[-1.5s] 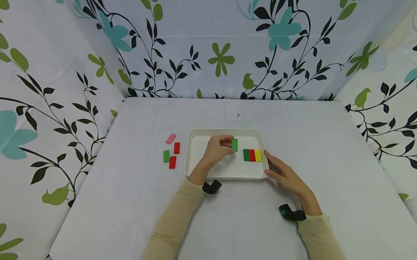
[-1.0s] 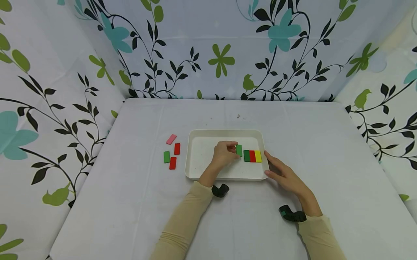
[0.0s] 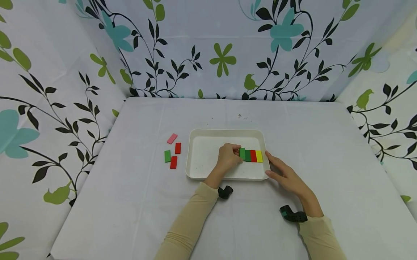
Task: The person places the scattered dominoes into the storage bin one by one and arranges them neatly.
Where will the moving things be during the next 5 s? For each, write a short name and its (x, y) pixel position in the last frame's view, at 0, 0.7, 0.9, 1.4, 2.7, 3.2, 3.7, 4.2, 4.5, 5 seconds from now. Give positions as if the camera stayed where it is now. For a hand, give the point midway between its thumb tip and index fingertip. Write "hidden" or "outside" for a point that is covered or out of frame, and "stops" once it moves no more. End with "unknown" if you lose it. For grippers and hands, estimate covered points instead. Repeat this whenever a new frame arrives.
left hand: (238, 153) (237, 154) (237, 154) (237, 152) (158, 145) (163, 153) stops

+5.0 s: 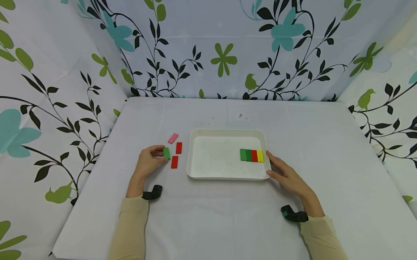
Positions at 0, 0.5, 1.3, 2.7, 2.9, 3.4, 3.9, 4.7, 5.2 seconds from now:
green domino: (167, 153) (166, 147) (205, 135) (236, 150) (237, 152) stops
left hand: (163, 154) (163, 146) (200, 136) (232, 150) (233, 152) (233, 153) (233, 153) (233, 153) (219, 138)

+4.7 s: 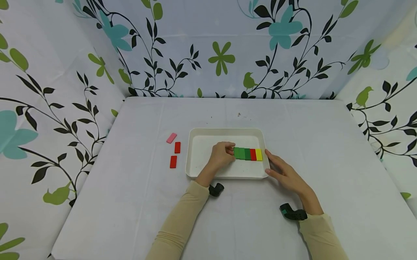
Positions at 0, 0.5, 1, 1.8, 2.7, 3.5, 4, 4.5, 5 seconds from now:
pink domino: (171, 138) (171, 138) (171, 138) (171, 138) (171, 139) (172, 129) (193, 129) (211, 135) (223, 143)
left hand: (231, 152) (217, 137) (168, 126) (168, 136) (169, 138) (170, 129) (190, 128) (208, 134) (220, 143)

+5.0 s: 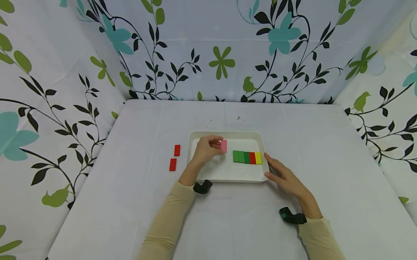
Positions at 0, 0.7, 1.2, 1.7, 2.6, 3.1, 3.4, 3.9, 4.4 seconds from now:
pink domino: (223, 146) (229, 153) stops
left hand: (220, 146) (225, 154) (226, 155) (226, 155) (221, 142) (178, 137) (166, 149) (170, 161) (170, 163)

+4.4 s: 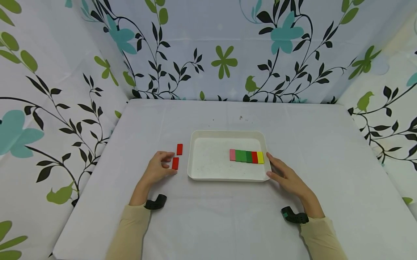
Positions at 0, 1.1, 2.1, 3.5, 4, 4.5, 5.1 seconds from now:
red domino: (175, 163) (175, 163) (189, 139) (228, 150) (227, 154) stops
left hand: (173, 162) (172, 162) (187, 138) (223, 150) stops

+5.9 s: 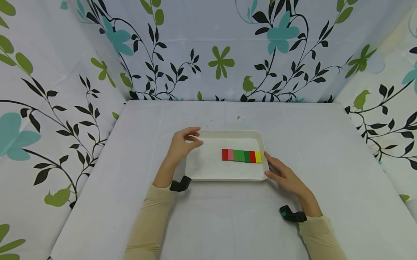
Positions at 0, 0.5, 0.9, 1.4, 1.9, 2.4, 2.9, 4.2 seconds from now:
red domino: (177, 150) (177, 150) (177, 150) (177, 150) (177, 149) (178, 149) (178, 146) (203, 136)
left hand: (198, 135) (167, 137) (171, 144) (174, 148) (174, 148) (176, 148) (177, 147) (201, 135)

